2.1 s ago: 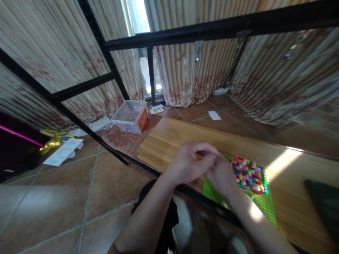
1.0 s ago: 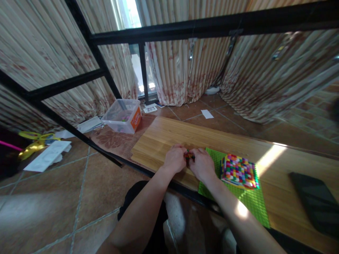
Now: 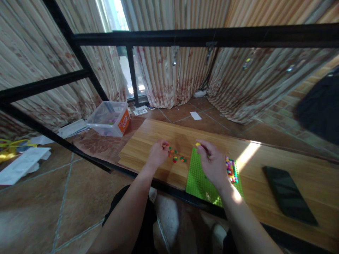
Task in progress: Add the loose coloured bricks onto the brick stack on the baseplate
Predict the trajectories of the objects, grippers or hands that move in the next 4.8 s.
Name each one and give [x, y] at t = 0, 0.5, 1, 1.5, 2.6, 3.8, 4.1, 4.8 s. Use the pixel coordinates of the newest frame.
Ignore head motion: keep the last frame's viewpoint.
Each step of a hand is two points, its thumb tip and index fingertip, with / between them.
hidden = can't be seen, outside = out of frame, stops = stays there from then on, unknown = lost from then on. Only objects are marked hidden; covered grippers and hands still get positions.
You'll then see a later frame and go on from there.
small yellow brick: [198, 145] [254, 150] [239, 157] [234, 157] hidden hidden hidden hidden
small red brick: [164, 146] [172, 147] [184, 150] [187, 150] [192, 152] [218, 157] [238, 160] hidden
left hand: [166, 147]/[168, 146] [173, 149]/[175, 149] [185, 152]/[186, 153] [189, 151]/[190, 151] [195, 153]/[197, 153] [220, 162]/[218, 155] [200, 148]/[199, 147] [197, 149]/[199, 147]
right hand: [200, 147]/[195, 142] [253, 149]/[250, 147] [234, 159]/[231, 157] [232, 159]/[227, 157] [232, 156]/[228, 159] [227, 163]/[222, 161] [240, 162]/[236, 160] [233, 160]/[231, 155]

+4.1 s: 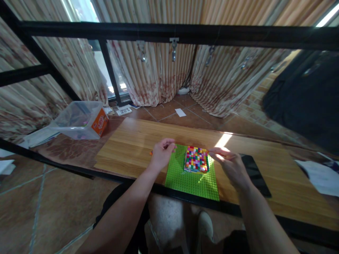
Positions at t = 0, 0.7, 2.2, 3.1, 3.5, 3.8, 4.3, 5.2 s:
left hand: [175, 144]/[176, 142] [174, 145]/[175, 142] [160, 161]/[161, 150] [162, 157]/[164, 153] [162, 156]/[167, 153] [162, 156]/[167, 153] stops
right hand: [210, 153]/[208, 151] [205, 152]/[205, 148] [167, 159]/[163, 157] [208, 145]/[204, 142] [211, 151]/[208, 151] [209, 151]/[205, 151] [208, 152]/[206, 150] [209, 149]/[208, 147]

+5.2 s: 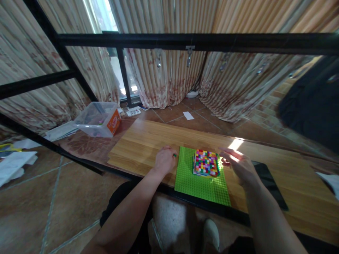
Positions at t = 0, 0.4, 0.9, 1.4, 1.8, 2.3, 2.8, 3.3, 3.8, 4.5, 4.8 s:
small green brick: [174, 155] [181, 152] [193, 156] [209, 152] [223, 155] [218, 156] hidden hidden hidden hidden hidden
left hand: [173, 157]/[177, 156] [180, 154]/[183, 153] [196, 155]/[194, 159] [195, 153]/[194, 158] [184, 148]/[183, 151] [178, 147]/[178, 150] [172, 149]/[173, 151] [171, 156]/[171, 152] [173, 155]/[175, 155] [196, 156]/[196, 155] [198, 158]/[198, 157]
right hand: [220, 153]/[219, 151] [220, 150]/[218, 147] [195, 158]/[191, 154] [210, 155]/[208, 153] [225, 155]/[224, 152] [217, 157]/[217, 156] [217, 156]/[216, 153] [218, 157]/[218, 154] [221, 153]/[221, 151] [200, 160]/[195, 153] [199, 160]/[195, 157]

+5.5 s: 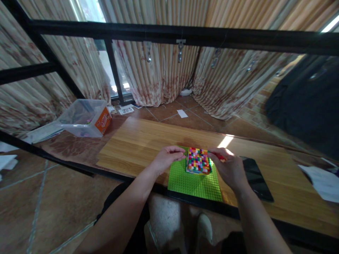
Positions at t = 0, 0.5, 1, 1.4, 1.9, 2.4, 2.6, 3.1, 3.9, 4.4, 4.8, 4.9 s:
left hand: [185, 155]/[185, 153] [183, 154]/[183, 153] [183, 156]/[184, 154] [185, 157]/[186, 154] [189, 155]/[188, 150] [189, 153]/[190, 151] [180, 148]/[180, 148] [178, 150]/[180, 149] [173, 147]/[175, 146] [160, 154]/[159, 148] [165, 160]/[164, 154] [165, 159]/[165, 154]
right hand: [210, 155]/[207, 153] [201, 154]/[199, 154] [200, 154]/[201, 152] [199, 154]/[201, 152] [195, 154]/[194, 151] [195, 155]/[192, 153] [207, 153]/[204, 151] [204, 155]/[200, 154] [206, 151]/[204, 151] [202, 151]/[202, 151] stops

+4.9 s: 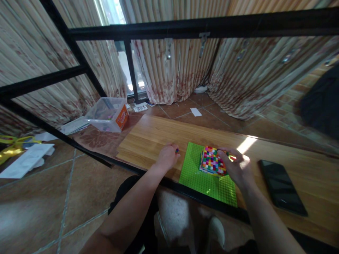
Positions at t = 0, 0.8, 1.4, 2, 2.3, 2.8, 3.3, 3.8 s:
handful of small coloured bricks: hidden hidden [174, 146] [162, 141] [162, 146] [179, 150] [181, 152] [186, 153]
small orange brick: hidden hidden hidden hidden hidden [183, 142] [228, 144] [223, 154]
left hand: [179, 156]/[179, 152] [179, 150]/[181, 152] [177, 137]/[177, 138] [163, 136]/[165, 134] [162, 139]/[163, 140] [179, 143]/[181, 143] [183, 145]/[187, 144] [189, 147]/[193, 147]
right hand: [221, 151]/[220, 151] [229, 146]/[225, 147] [216, 148]/[212, 147] [173, 151]/[174, 149] [177, 149]/[175, 151] [185, 143]/[183, 141] [227, 147]/[227, 144] [228, 155]/[221, 155]

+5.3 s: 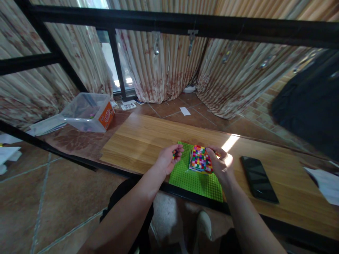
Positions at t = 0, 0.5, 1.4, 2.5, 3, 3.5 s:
handful of small coloured bricks: [175, 154] [179, 153] [174, 154] [181, 156] [184, 159] [186, 160]
small blue brick: hidden hidden [214, 149] [210, 155] hidden hidden
left hand: [179, 147]/[182, 147] [178, 140]/[188, 146] [175, 145]/[178, 147] [183, 152]/[187, 149] [189, 146]/[191, 154] [193, 147]/[191, 161]
right hand: [207, 149]/[207, 149] [211, 149]/[208, 145] [214, 150]/[213, 148] [210, 154]/[211, 150] [212, 151]/[210, 148] [194, 156]/[192, 152]

